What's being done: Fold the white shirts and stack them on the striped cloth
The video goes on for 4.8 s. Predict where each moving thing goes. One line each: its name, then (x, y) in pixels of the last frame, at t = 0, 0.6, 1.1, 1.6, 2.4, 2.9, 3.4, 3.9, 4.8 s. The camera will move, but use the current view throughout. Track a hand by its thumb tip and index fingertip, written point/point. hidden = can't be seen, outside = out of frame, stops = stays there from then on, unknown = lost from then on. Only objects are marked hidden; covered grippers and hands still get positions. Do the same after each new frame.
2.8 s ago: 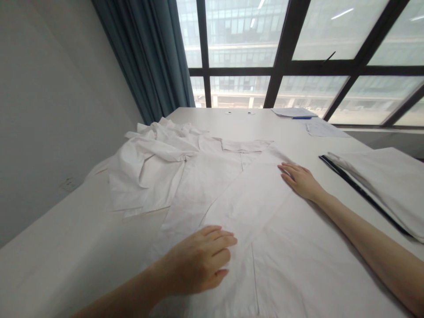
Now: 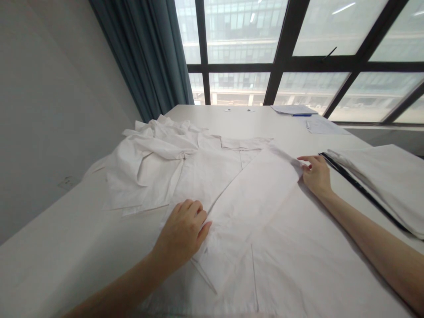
left hand: (207, 221)/(204, 225) (228, 283)/(226, 257) (215, 253)/(223, 257) (206, 212)/(210, 213) (208, 210)/(211, 208) (214, 229)/(223, 234) (204, 212)/(206, 207) (205, 216)/(204, 221) (222, 254)/(238, 229)
right hand: (303, 165)/(296, 160) (278, 179)/(268, 174) (278, 178)/(270, 175) (274, 211)/(261, 196) (273, 200)/(275, 202) (273, 198)/(277, 203) (272, 180)/(266, 181) (271, 182)/(265, 178) (270, 184)/(260, 177)

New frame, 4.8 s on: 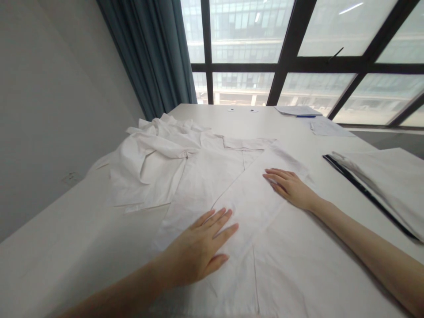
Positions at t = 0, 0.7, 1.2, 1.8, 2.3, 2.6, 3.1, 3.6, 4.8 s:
left hand: (223, 254)/(240, 230) (229, 278)/(247, 245) (229, 281)/(247, 246) (231, 277)/(243, 239) (231, 271)/(237, 225) (229, 279)/(243, 236) (171, 180)/(167, 162) unknown
right hand: (273, 185)/(263, 178) (258, 181)/(250, 169) (268, 157)/(267, 150) (277, 149)/(275, 146) (247, 201)/(235, 188) (268, 170)/(263, 161) (271, 167)/(267, 162) (271, 169)/(265, 167) (238, 197)/(231, 196)

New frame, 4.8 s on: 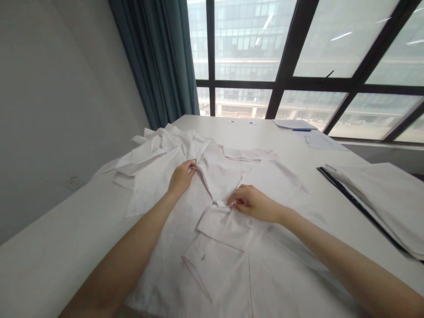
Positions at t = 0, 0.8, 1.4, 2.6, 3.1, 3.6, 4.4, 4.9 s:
white long-sleeved shirt: (241, 221) (240, 223) (240, 221) (239, 218) (238, 214) (237, 212) (235, 212) (235, 216)
left hand: (193, 169)/(197, 168) (188, 167)/(196, 166) (188, 168)/(196, 166) (207, 157)/(208, 151) (203, 149)/(206, 146) (202, 148)/(202, 149) (217, 154)/(210, 149) (216, 152)/(219, 149)
right hand: (235, 205)/(227, 204) (291, 211)/(276, 188) (336, 226)/(335, 250) (306, 245)/(305, 235) (302, 244)/(302, 245) (286, 233)/(275, 214) (285, 236)/(274, 214) unknown

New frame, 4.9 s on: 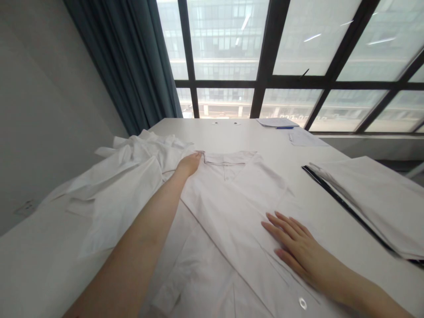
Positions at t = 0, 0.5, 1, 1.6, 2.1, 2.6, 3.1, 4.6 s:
white long-sleeved shirt: (223, 228) (223, 225) (223, 233) (223, 240) stops
left hand: (198, 159)/(202, 155) (202, 157)/(200, 154) (203, 177)/(203, 167) (200, 202)/(205, 189) (219, 255)/(233, 232) (217, 240)/(226, 240) (217, 244)/(224, 240) (173, 182)/(174, 172)

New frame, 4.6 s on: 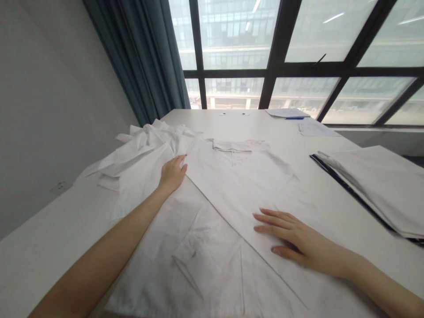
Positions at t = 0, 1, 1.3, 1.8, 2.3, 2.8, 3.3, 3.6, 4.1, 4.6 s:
left hand: (186, 165)/(186, 157) (190, 166)/(197, 162) (192, 170)/(195, 162) (223, 176)/(221, 163) (213, 158)/(205, 148) (211, 150)/(203, 145) (228, 167)/(219, 156) (242, 190)/(235, 174) (221, 182)/(226, 172) (219, 181)/(222, 170)

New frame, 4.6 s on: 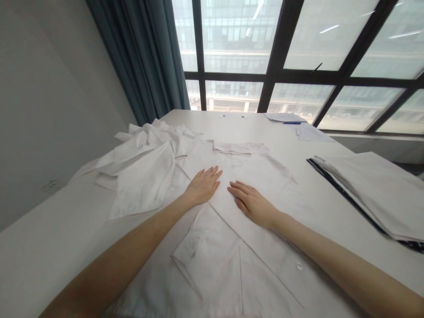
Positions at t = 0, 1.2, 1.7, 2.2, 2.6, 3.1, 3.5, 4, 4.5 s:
left hand: (219, 182)/(222, 171) (219, 182)/(220, 170) (219, 182)/(222, 173) (239, 206)/(242, 189) stops
right hand: (237, 198)/(227, 188) (245, 254)/(228, 225) (266, 213)/(253, 211) (268, 208)/(255, 198) (264, 207)/(254, 197) (267, 207)/(255, 197) (267, 207)/(254, 197) (267, 207)/(255, 197) (264, 209)/(256, 199)

